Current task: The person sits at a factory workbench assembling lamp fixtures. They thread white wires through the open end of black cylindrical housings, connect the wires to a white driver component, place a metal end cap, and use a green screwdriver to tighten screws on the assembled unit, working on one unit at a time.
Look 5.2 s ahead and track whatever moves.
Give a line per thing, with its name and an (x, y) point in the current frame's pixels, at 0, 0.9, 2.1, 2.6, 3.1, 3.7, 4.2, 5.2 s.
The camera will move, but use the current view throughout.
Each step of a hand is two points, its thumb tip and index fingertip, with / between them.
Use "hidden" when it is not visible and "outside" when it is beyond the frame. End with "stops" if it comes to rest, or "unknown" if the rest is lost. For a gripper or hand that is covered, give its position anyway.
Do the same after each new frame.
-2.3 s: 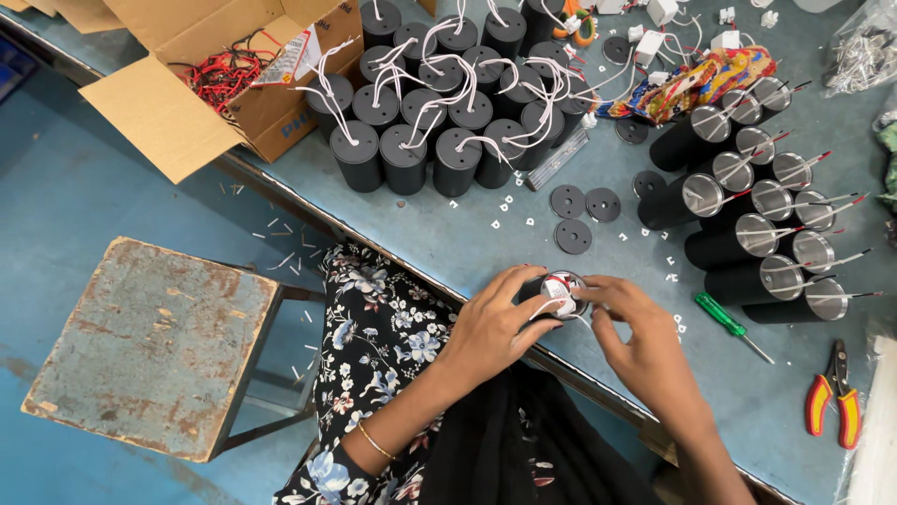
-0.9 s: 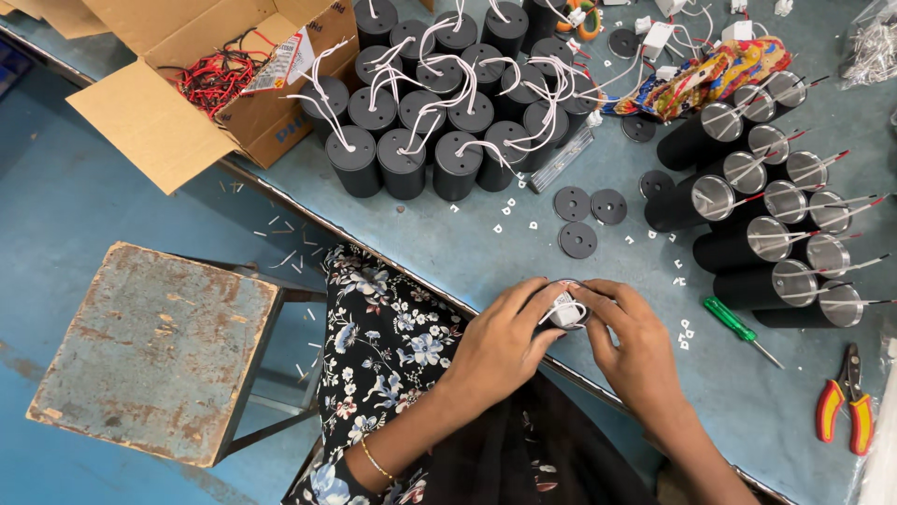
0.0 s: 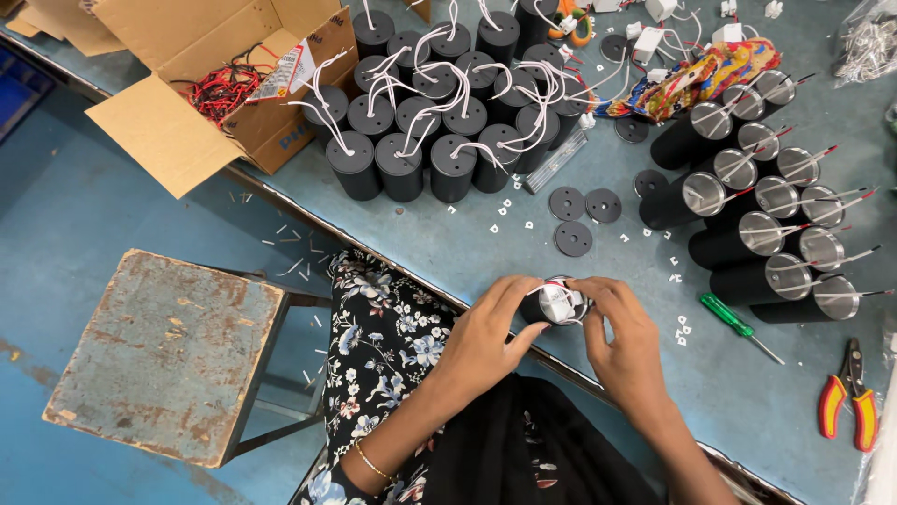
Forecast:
black cylindrical housing with white driver and wires: (552, 302) (550, 300) (556, 300) (561, 302) (567, 309) stops
left hand: (546, 329)/(537, 279) (557, 331)/(549, 272) (555, 331)/(561, 282) (566, 334)/(571, 284) (578, 295)/(579, 273) (576, 289)/(584, 277) (579, 286)/(585, 277) (573, 343)/(569, 284)
right hand: (588, 311)/(572, 281) (720, 308)/(730, 280) (675, 311)/(671, 298) (706, 326)/(724, 301) (583, 324)/(593, 287) (585, 320)/(592, 284) (593, 315)/(605, 281) (594, 323)/(593, 305)

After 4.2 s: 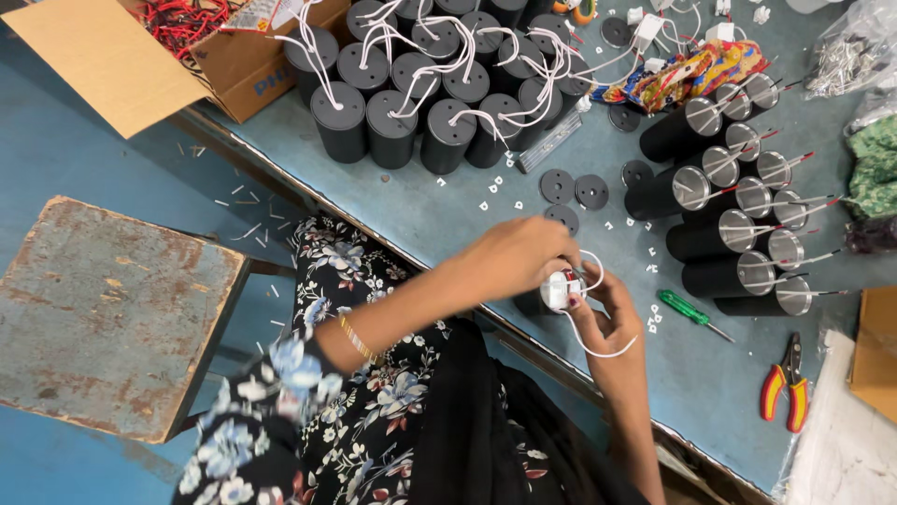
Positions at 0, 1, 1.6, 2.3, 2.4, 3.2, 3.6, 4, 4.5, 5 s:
black cylindrical housing with white driver and wires: (552, 292) (552, 293) (544, 291) (543, 288) (543, 289) (550, 286) (550, 289) (557, 292) (561, 290) (572, 300)
dark round metal end cap: (591, 192) (591, 192) (591, 192) (591, 192) (591, 192) (591, 192) (595, 191) (592, 192) (630, 206) (639, 268)
left hand: (565, 269)/(571, 261) (556, 326)/(557, 267) (552, 321)/(548, 267) (542, 315)/(534, 248) (545, 320)/(539, 252) (550, 317)/(550, 256) (560, 322)/(564, 257) (592, 324)/(586, 299) (604, 291)/(616, 274) (610, 301)/(624, 286)
right hand: (573, 299)/(587, 266) (576, 307)/(577, 289) (579, 306)/(571, 269) (577, 304)/(566, 271) (577, 303)/(566, 269) (623, 271)/(610, 245) (573, 207)/(580, 156) (573, 201)/(578, 158) (648, 208)/(615, 178) (679, 278)/(630, 238)

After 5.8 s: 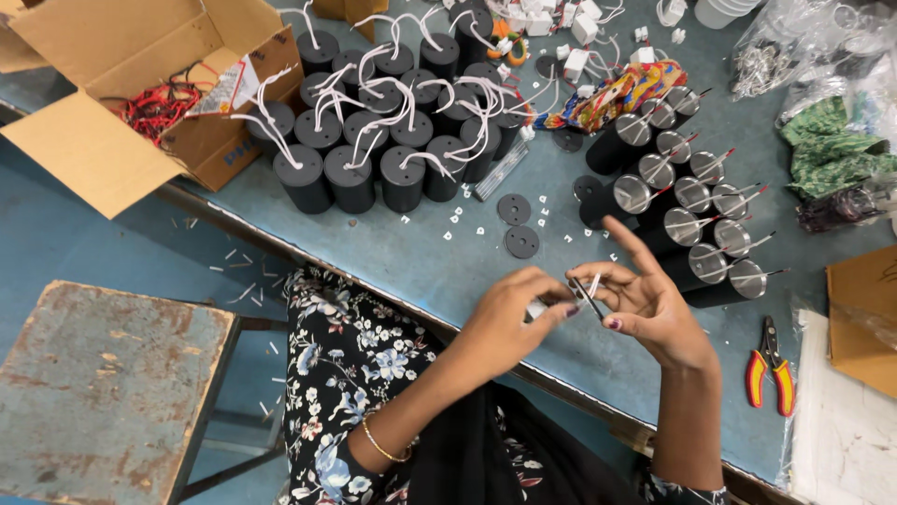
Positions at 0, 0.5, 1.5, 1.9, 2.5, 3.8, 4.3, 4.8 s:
dark round metal end cap: (586, 299) (541, 300) stops
left hand: (570, 309)/(564, 295) (549, 334)/(545, 266) stops
right hand: (607, 326)/(606, 225) (557, 335)/(542, 281) (549, 324)/(534, 274) (549, 326)/(534, 281) (543, 322)/(538, 277) (538, 317)/(549, 279) (555, 329)/(529, 283) (555, 325)/(534, 281)

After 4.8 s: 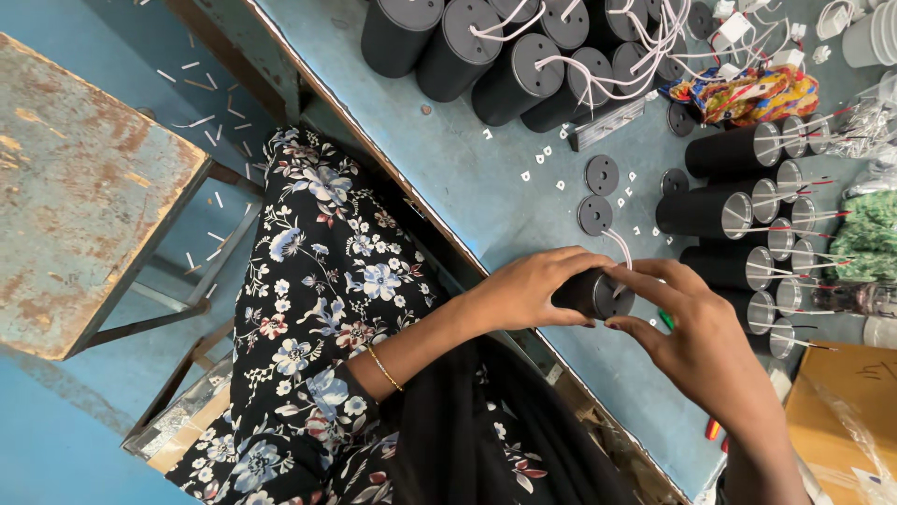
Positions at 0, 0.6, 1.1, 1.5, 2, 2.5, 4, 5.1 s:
right hand: (613, 325)/(612, 271) (607, 319)/(614, 270) (613, 328)/(605, 276) (607, 318)/(617, 269) (610, 323)/(610, 268) (597, 306)/(624, 269) (604, 305)/(629, 270) (610, 321)/(607, 273)

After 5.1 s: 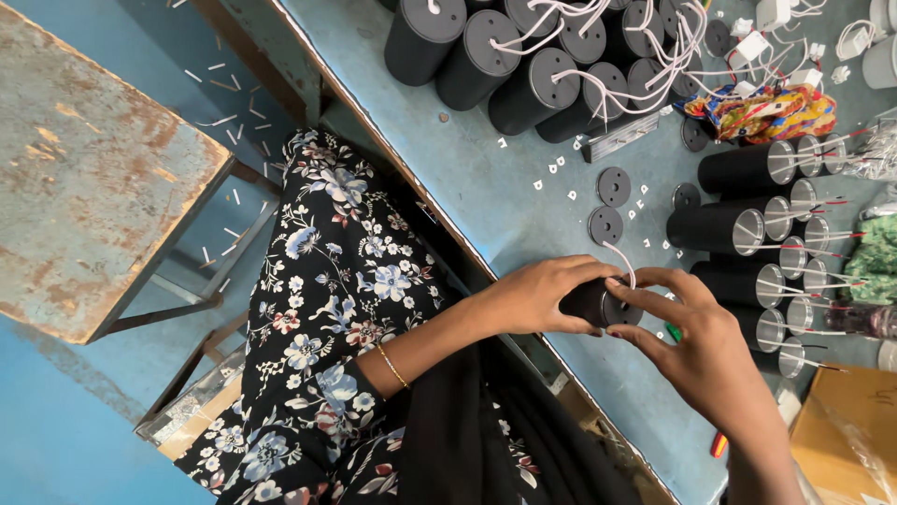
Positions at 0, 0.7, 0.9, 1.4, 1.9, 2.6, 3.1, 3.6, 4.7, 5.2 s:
right hand: (613, 333)/(612, 285) (597, 313)/(630, 281) (603, 325)/(630, 280) (605, 331)/(626, 273) (610, 333)/(618, 276) (605, 326)/(617, 280) (598, 316)/(624, 279) (607, 328)/(616, 275) (610, 325)/(621, 274) (610, 334)/(619, 277)

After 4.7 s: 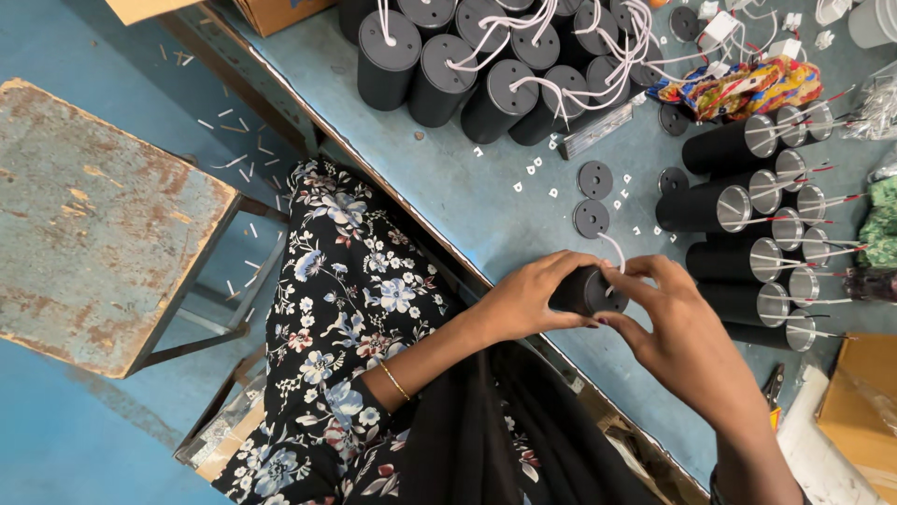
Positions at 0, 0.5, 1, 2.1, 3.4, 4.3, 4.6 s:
black cylindrical housing with white driver and wires: (586, 289) (587, 293) (587, 290) (589, 291) (577, 292) (567, 291) (567, 292)
dark round metal end cap: (605, 290) (608, 295) (605, 293) (647, 296) (641, 302) stops
left hand: (596, 326)/(597, 263) (594, 325)/(599, 265) (592, 324)/(598, 263) (593, 326)/(594, 263) (568, 295)/(585, 265) (569, 301)/(579, 260) (570, 332)/(576, 270)
right hand: (601, 317)/(606, 266) (603, 326)/(605, 269) (601, 319)/(601, 270) (638, 333)/(645, 266) (611, 318)/(617, 302) (582, 307)/(592, 289) (583, 302)/(597, 285)

